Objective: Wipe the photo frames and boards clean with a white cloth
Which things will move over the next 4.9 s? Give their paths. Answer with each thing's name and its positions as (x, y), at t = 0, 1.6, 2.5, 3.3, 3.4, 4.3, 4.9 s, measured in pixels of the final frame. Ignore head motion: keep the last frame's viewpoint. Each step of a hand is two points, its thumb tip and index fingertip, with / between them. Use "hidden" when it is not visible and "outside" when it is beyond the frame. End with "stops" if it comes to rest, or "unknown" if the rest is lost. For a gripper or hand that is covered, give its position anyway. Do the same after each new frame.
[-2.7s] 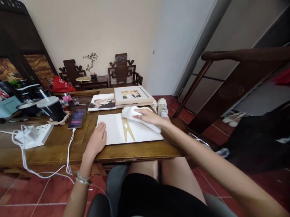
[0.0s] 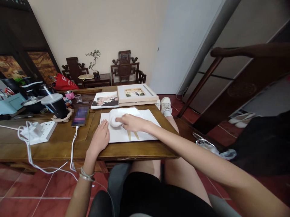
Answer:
white cloth: (121, 116) (124, 120) (143, 110) (141, 109) (140, 109) (143, 113) (155, 135)
right hand: (125, 125)/(118, 126) (126, 126)/(122, 126) (144, 111)/(139, 108) unknown

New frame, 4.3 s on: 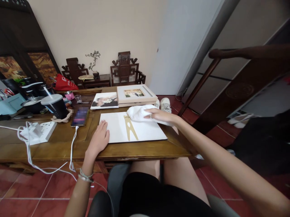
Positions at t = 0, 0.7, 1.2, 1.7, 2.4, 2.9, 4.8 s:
white cloth: (142, 114) (154, 136) (136, 112) (139, 137) (127, 126) (122, 117) (112, 112)
right hand: (147, 117)/(139, 113) (167, 144)/(161, 145) (133, 113)/(128, 113) (149, 150)/(140, 151) (126, 141)/(117, 138) (121, 127)/(114, 125) (109, 114)/(107, 115)

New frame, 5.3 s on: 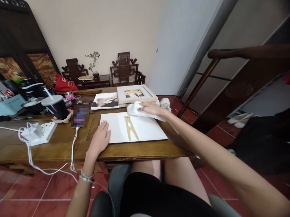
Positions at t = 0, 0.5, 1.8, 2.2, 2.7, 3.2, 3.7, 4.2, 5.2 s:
white cloth: (139, 110) (155, 131) hidden (145, 120) (143, 118) (139, 127) (132, 115) (132, 135) (128, 132)
right hand: (139, 109)/(134, 108) (163, 136)/(156, 133) unknown

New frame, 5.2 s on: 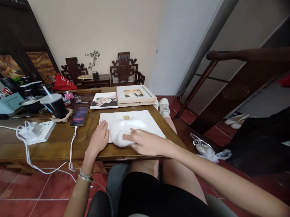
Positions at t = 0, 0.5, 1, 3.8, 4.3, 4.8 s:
white cloth: (127, 132) (115, 123) (124, 116) (140, 111) (153, 133) (140, 114)
left hand: (108, 130)/(108, 123) (97, 121)/(100, 116) (110, 129)/(111, 123) stops
right hand: (132, 142)/(126, 143) (113, 136)/(106, 135) (124, 119)/(121, 121) (141, 113)/(137, 113) (163, 143)/(158, 145) (142, 116)/(138, 116)

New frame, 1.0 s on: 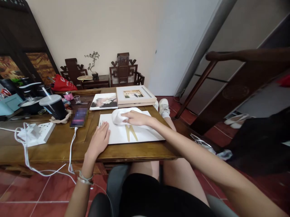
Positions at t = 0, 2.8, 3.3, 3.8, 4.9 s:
white cloth: (124, 116) (140, 112) (154, 134) (140, 115) (135, 114)
right hand: (124, 120)/(121, 122) (141, 114)/(137, 114) (164, 144)/(159, 146) (142, 117)/(138, 117) (132, 122)/(127, 122)

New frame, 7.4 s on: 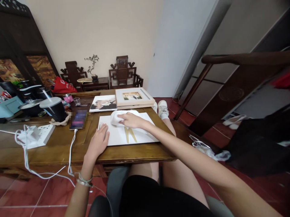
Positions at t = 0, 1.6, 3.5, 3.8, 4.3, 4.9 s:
white cloth: (122, 118) hidden hidden (135, 117) (136, 129) (130, 131)

